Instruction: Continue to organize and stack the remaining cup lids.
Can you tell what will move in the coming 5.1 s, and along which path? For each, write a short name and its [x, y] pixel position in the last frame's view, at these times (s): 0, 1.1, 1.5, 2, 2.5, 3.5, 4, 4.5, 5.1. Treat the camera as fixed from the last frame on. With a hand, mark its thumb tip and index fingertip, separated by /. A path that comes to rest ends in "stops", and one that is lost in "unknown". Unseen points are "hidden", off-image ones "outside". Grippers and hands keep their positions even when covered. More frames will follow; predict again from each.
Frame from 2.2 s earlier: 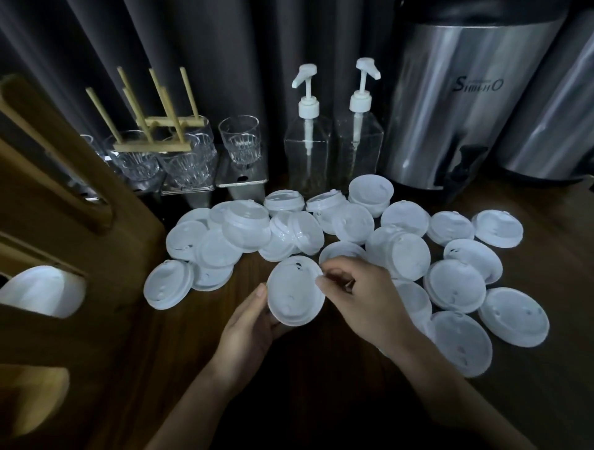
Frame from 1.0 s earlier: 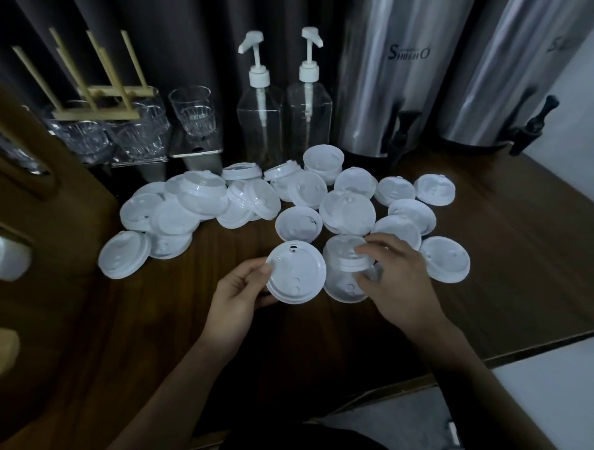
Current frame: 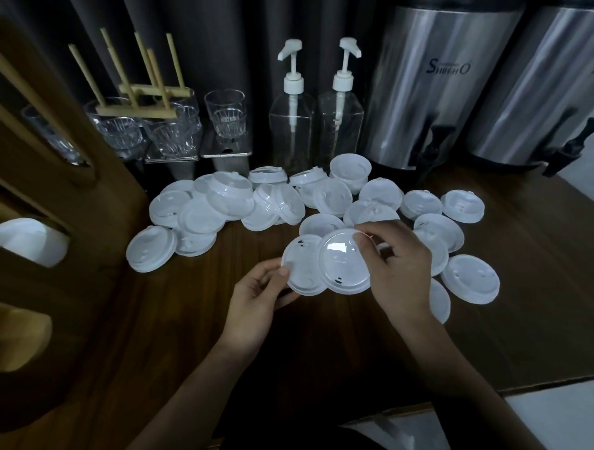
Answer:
stack of white cup lids: [306, 265] [317, 274] [319, 272] [324, 271] [322, 260] [322, 258] [321, 254] [334, 254] [330, 253]
white plastic cup lid: [346, 261] [318, 270] [321, 267] [335, 255] [334, 270] [323, 255] [321, 252] [334, 251] [330, 250]
left hand: [285, 270]/[293, 262] [300, 283]/[297, 252] [299, 274]/[302, 250] [300, 268]/[303, 256] [299, 266]/[301, 244] [300, 260]/[302, 233] [300, 256]/[301, 240] [315, 253]/[316, 231] [306, 243]/[310, 230]
right hand: [360, 238]/[359, 230] [318, 245]/[319, 248] [328, 246]/[328, 243] [355, 249]/[349, 224] [344, 250]/[360, 259] [337, 237]/[343, 258] [333, 235]/[331, 235] [341, 234]/[338, 233] [388, 277]/[401, 262]

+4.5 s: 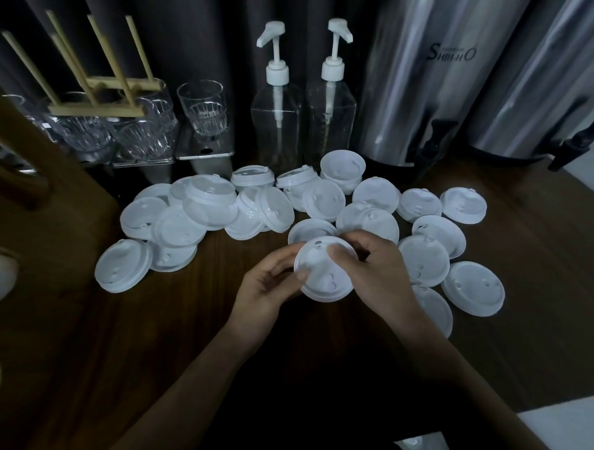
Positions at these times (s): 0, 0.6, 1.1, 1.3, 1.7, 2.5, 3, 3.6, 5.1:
stack of white cup lids: [326, 269] [321, 269] [360, 293] [366, 289] [370, 281] [318, 264] [328, 264] [421, 274] [382, 259]
white plastic cup lid: [326, 268] [321, 269] [360, 293] [366, 289] [370, 281] hidden hidden hidden hidden
white plastic cup lid: [428, 313] [428, 313] [414, 309] [423, 300] [410, 271] [325, 261] [328, 262] [427, 274] [390, 258]
white plastic cup lid: [423, 261] [423, 261] [423, 261] [423, 261] [423, 261] [423, 261] [423, 261] hidden [456, 227]
left hand: [304, 271]/[306, 244] [294, 260]/[299, 243] [333, 283]/[345, 266] [339, 277]/[351, 262] [344, 270]/[356, 256] [291, 253]/[296, 239] [298, 274]/[313, 237] [401, 273]/[395, 247] [361, 258]/[364, 243]
right hand: [333, 245]/[330, 244] [385, 294]/[399, 273] [388, 336]/[389, 286] [400, 323]/[405, 274] [385, 292]/[409, 230] [315, 302]/[337, 231] [331, 300]/[342, 219] [417, 311]/[417, 226] [440, 259]/[463, 202]

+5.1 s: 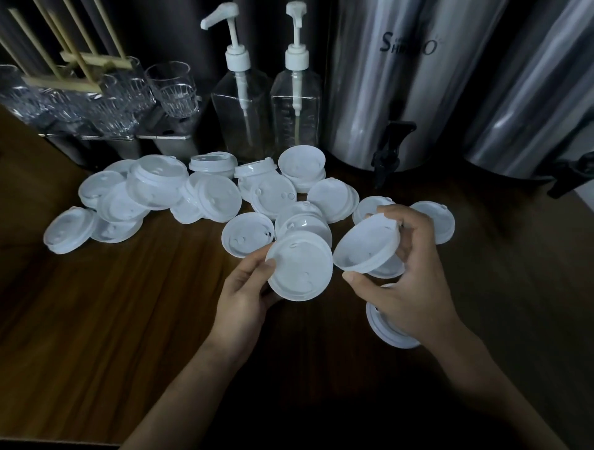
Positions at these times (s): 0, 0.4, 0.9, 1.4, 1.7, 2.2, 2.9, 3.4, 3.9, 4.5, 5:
stack of white cup lids: [299, 265] [300, 278] [306, 270] [301, 271] [309, 275] [348, 289] [334, 273] [327, 271] [337, 269] [306, 263] [163, 257]
white plastic cup lid: [299, 265] [300, 278] hidden hidden hidden hidden hidden hidden hidden hidden hidden
white plastic cup lid: [367, 243] [347, 250] [309, 277] [300, 271] [309, 275] [348, 289] [334, 273] [327, 271] hidden hidden hidden
white plastic cup lid: [396, 318] [396, 318] [396, 318] [396, 318] [396, 318] [398, 311] [383, 264] [361, 265] [341, 263] [307, 261] [173, 254]
left hand: [273, 260]/[285, 245] [289, 269]/[289, 251] [271, 260]/[281, 245] [262, 263]/[278, 245] [281, 270]/[288, 247] [323, 284]/[333, 258] [310, 272]/[314, 246] [313, 272]/[309, 248] [306, 276]/[315, 243] [274, 258]/[284, 230] [105, 252]/[135, 228]
right hand: [346, 275]/[381, 216] [332, 282]/[360, 259] [300, 314]/[304, 267] [290, 304]/[299, 246] [298, 309]/[310, 251] [375, 340]/[386, 276] [397, 286]/[383, 252] [363, 258]/[364, 250] [343, 257]/[353, 236] [322, 249]/[321, 233] [209, 243]/[201, 238]

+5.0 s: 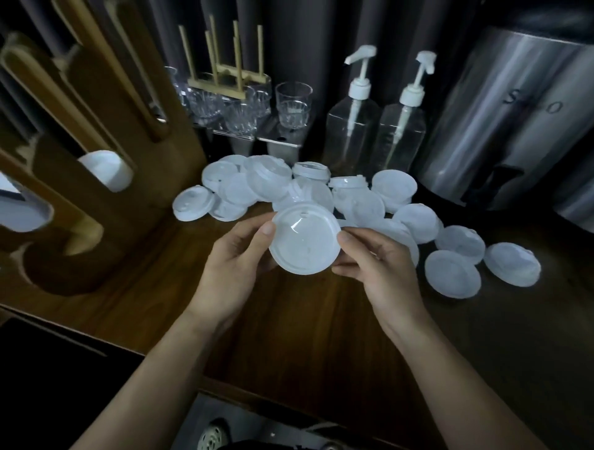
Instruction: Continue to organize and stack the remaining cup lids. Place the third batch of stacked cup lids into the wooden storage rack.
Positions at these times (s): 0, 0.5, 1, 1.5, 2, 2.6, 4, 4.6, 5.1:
stack of white cup lids: [304, 238] [116, 184] outside outside [71, 146] [89, 163] [17, 142] hidden hidden
white plastic cup lid: [304, 238] [103, 181] outside outside [63, 143] [84, 161] [17, 142] hidden hidden
left hand: [273, 225]/[286, 211] [73, 166]/[93, 155] outside outside/[3, 86] [51, 134]/[63, 148] [67, 149]/[74, 161] [175, 115]/[189, 106] [374, 238]/[382, 229] [377, 262]/[381, 233]
right hand: [341, 235]/[333, 230] [175, 181]/[169, 170] [38, 81]/[40, 75] [52, 97]/[62, 101] [104, 144]/[104, 153] [116, 164]/[120, 166] [212, 125]/[213, 107] [415, 246]/[420, 233] [380, 284]/[406, 246]

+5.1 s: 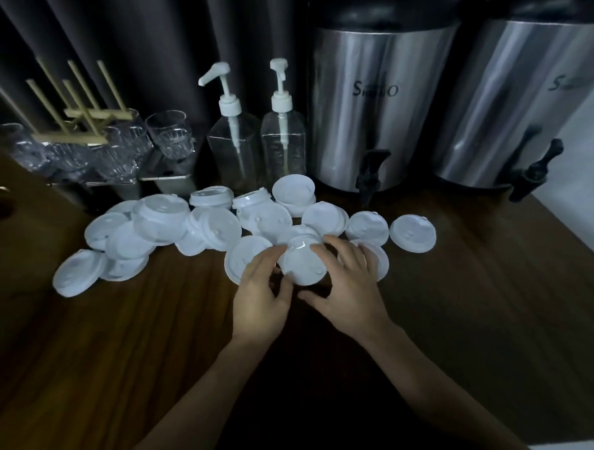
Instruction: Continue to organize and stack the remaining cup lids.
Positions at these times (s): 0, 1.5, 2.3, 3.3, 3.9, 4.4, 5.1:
white plastic cup lid: [304, 262] [258, 268] [259, 268] [273, 283] [273, 280] [270, 276] [270, 273]
white plastic cup lid: [300, 241] [286, 242] [281, 253] [273, 281] [274, 279] [270, 276] [271, 273]
left hand: [289, 275]/[285, 245] [228, 270]/[235, 257] [233, 270]/[239, 256] [244, 278]/[253, 262] [251, 282]/[251, 260] [241, 276]/[249, 258] [244, 276]/[248, 259]
right hand: [299, 295]/[313, 249] [276, 264]/[285, 216] [270, 277]/[295, 240] [264, 315]/[269, 245] [264, 314]/[276, 245] [282, 294]/[290, 241] [325, 262]/[319, 255]

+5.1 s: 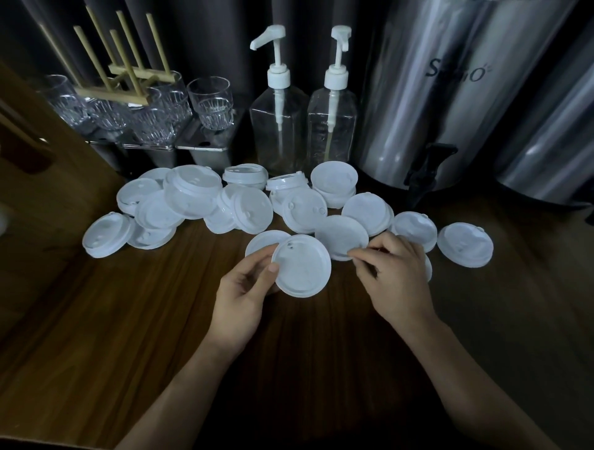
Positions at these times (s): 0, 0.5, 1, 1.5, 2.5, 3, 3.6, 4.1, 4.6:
white plastic cup lid: [301, 265] [303, 273] [309, 278] [305, 277] [316, 271] [335, 261] [341, 251] [324, 257] [323, 260]
white plastic cup lid: [341, 238] [313, 259] [316, 285] [305, 277] [316, 271] [335, 262] [341, 251] [326, 256] hidden
white plastic cup lid: [269, 251] [269, 251] [269, 251] [269, 251] [269, 251] [273, 254] [292, 258] [309, 257] [321, 259]
left hand: [273, 265]/[279, 247] [275, 266]/[279, 247] [283, 271]/[290, 254] [269, 266]/[285, 250] [281, 273]/[287, 251] [290, 278]/[266, 236] [311, 294]/[287, 241] [332, 291]/[309, 242] [346, 295]/[314, 241]
right hand: [360, 262]/[355, 253] [354, 261]/[345, 256] [335, 267]/[326, 255] [320, 257]/[315, 244] [329, 261]/[331, 250] [348, 256]/[352, 242] [351, 253]/[358, 234] [345, 251]/[342, 248] [350, 250]/[341, 256]

